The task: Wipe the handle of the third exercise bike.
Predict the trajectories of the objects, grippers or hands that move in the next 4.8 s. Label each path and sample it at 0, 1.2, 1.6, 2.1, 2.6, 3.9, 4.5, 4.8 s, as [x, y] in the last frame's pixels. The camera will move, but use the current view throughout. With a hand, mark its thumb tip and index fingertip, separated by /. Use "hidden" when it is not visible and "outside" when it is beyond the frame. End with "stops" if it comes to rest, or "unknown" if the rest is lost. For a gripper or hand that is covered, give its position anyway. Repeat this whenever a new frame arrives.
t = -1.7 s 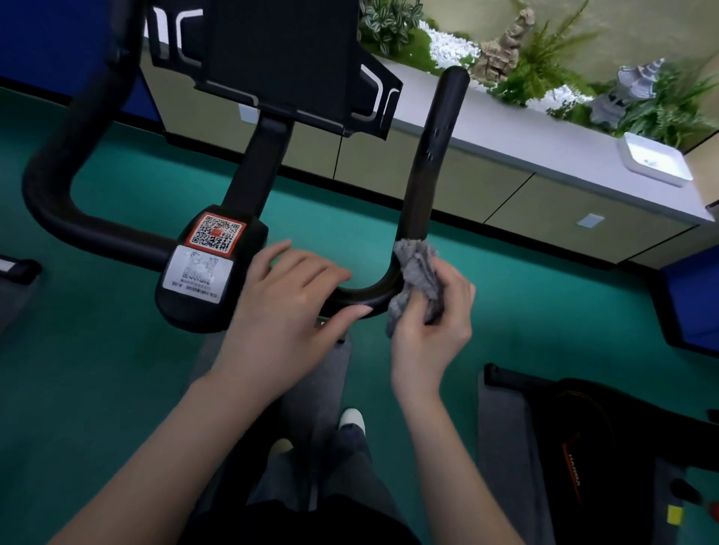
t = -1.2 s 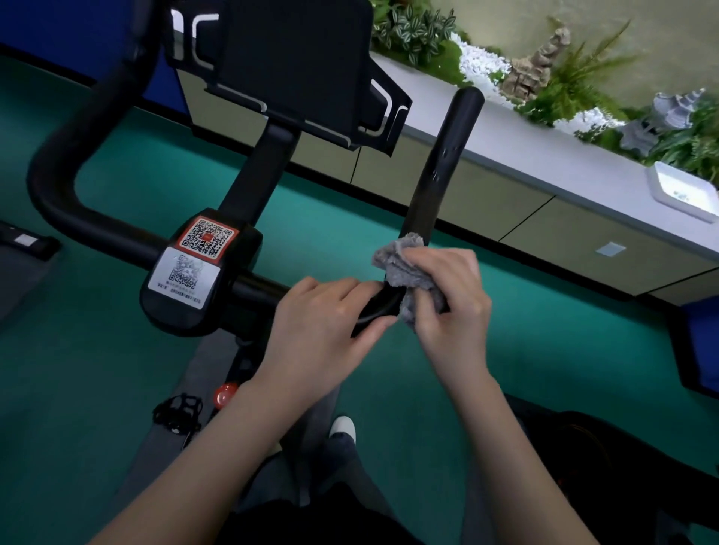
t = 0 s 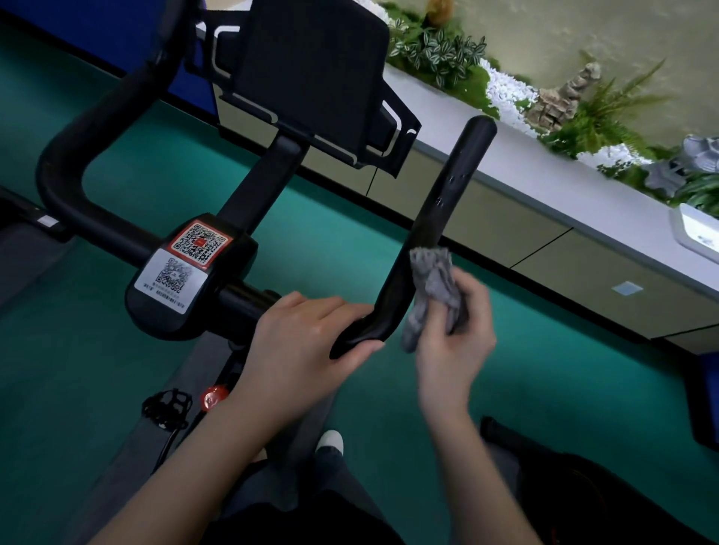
gray cleaning cloth: [433, 288] [399, 332] [427, 300] [426, 293] [439, 260] [420, 229] [433, 207] [485, 140]
left hand: [381, 338]/[369, 313] [384, 336]/[370, 311] [399, 301]/[376, 283] [403, 269]/[394, 265] [402, 269]/[396, 265] [418, 280]/[402, 254] stops
right hand: [439, 293]/[441, 272] [396, 302]/[393, 291] [435, 292]/[449, 276] [428, 291]/[438, 274] [435, 262]/[450, 235] [437, 234]/[419, 210] [453, 217]/[435, 191] [497, 152]/[493, 117]

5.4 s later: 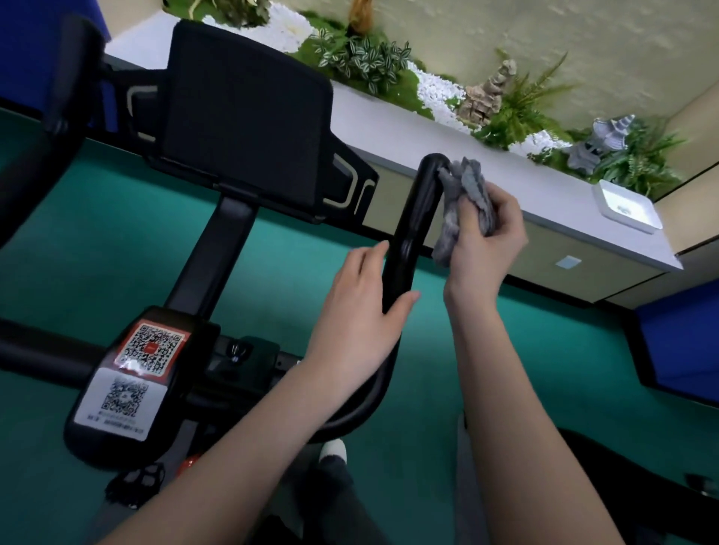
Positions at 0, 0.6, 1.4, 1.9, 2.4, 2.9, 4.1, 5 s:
gray cleaning cloth: [464, 199] [432, 241] [435, 236] [423, 258] [443, 146] [423, 158] [380, 256] [422, 256]
left hand: [419, 290]/[387, 236] [415, 260]/[405, 227] [414, 260]/[402, 227] [414, 261]/[403, 227] [414, 262]/[400, 229] [416, 261]/[399, 228] [404, 297]/[385, 269] [405, 298]/[390, 259]
right hand: [467, 203]/[474, 190] [430, 208]/[428, 200] [435, 224]/[439, 211] [417, 227]/[411, 218] [437, 143]/[424, 126] [426, 155]/[400, 152] [391, 243]/[366, 246] [417, 226]/[416, 214]

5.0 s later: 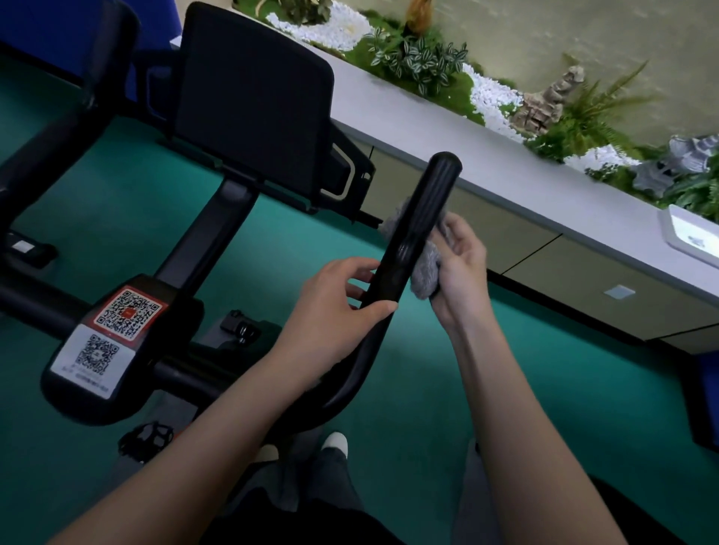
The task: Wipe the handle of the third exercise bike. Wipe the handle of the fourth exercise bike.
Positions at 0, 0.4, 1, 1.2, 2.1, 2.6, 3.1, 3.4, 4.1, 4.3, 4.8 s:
gray cleaning cloth: [424, 261] [406, 328] [399, 354] [419, 366] [371, 372] [453, 401] outside outside [685, 383] [683, 343] [653, 250]
left hand: [393, 301]/[384, 260] [394, 303]/[387, 264] [392, 299]/[385, 263] [389, 294]/[383, 263] [367, 384]/[364, 309] [392, 358]/[386, 301] outside/[623, 487] outside/[649, 531] [583, 357]/[566, 317] [581, 321]/[564, 285] [576, 247]/[549, 226]
right hand: [422, 229]/[422, 216] [393, 292]/[386, 277] [401, 342]/[398, 327] [434, 364]/[430, 344] [397, 392]/[373, 357] [459, 397]/[451, 370] outside outside [690, 383]/[685, 364] [685, 344]/[681, 326] [654, 247]/[650, 236]

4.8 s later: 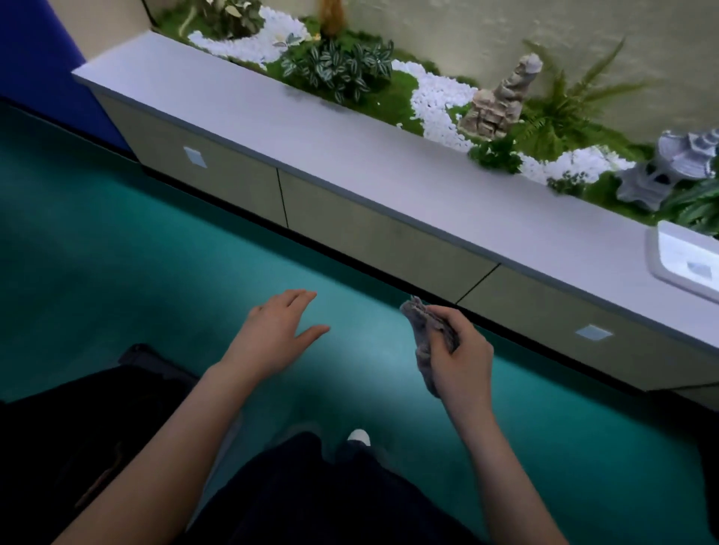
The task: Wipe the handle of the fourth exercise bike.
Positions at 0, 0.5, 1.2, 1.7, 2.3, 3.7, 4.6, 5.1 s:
gray cleaning cloth: [426, 335] [361, 211] [246, 90] [193, 33] outside outside outside outside
left hand: [326, 324]/[311, 288] [278, 241]/[262, 220] [189, 143]/[167, 137] [146, 92]/[115, 94] outside outside outside outside
right hand: [433, 328]/[419, 312] [366, 208]/[353, 195] [249, 91]/[231, 75] [190, 33]/[178, 27] outside outside outside outside

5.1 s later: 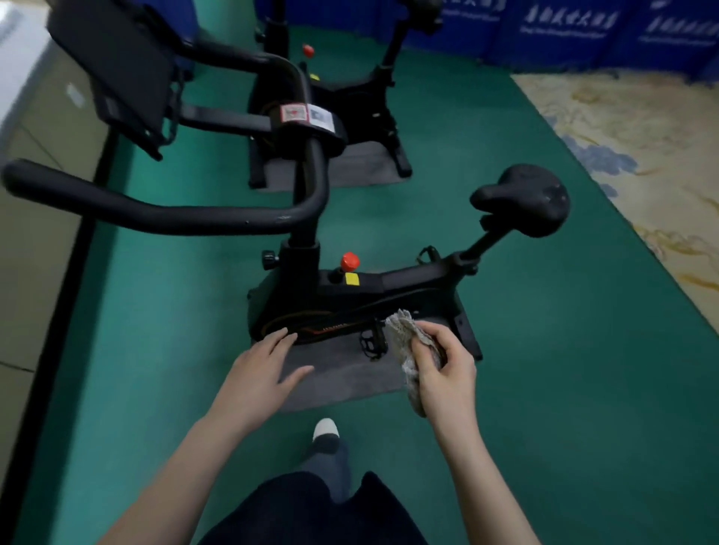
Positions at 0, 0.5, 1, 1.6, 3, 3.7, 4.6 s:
gray cleaning cloth: [409, 349] [336, 205] [262, 149] [10, 135] [140, 174] [158, 208] [57, 203]
left hand: [312, 364]/[295, 327] [265, 305]/[238, 288] [215, 263]/[164, 258] [86, 188]/[1, 177] [100, 209]/[31, 194] [91, 210]/[34, 195] [132, 215]/[102, 211]
right hand: [415, 341]/[406, 328] [340, 196]/[328, 184] [261, 148]/[241, 132] [27, 120]/outside [141, 165]/[106, 160] [181, 192]/[141, 199] [71, 169]/[27, 193]

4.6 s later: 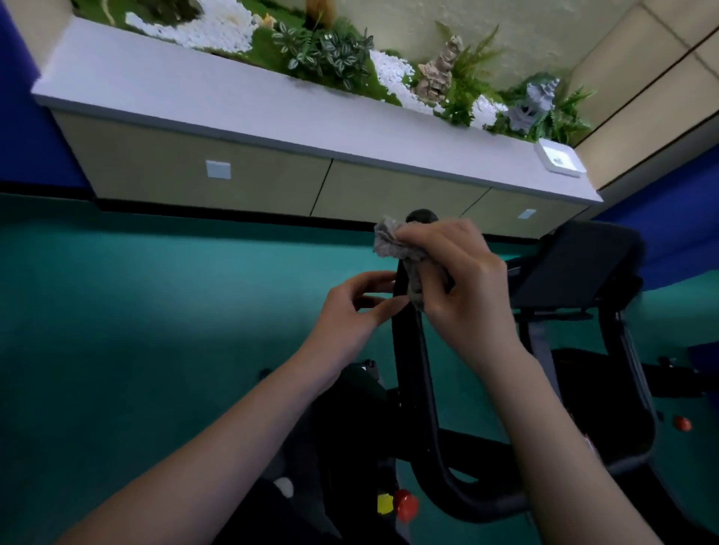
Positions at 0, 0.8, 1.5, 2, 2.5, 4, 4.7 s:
gray cleaning cloth: [400, 249] [374, 302] [404, 313] [465, 206] [431, 231] [453, 351] [436, 375]
left hand: [406, 296]/[404, 274] [408, 332]/[399, 311] [408, 338]/[399, 309] [420, 309]/[411, 271] [409, 303]/[407, 272] [414, 307]/[415, 285] [415, 358]/[432, 320]
right hand: [435, 255]/[404, 230] [387, 288]/[364, 287] [436, 308]/[403, 296] [487, 207]/[473, 181] [446, 236]/[433, 215] [463, 351]/[455, 328] [450, 390]/[440, 354]

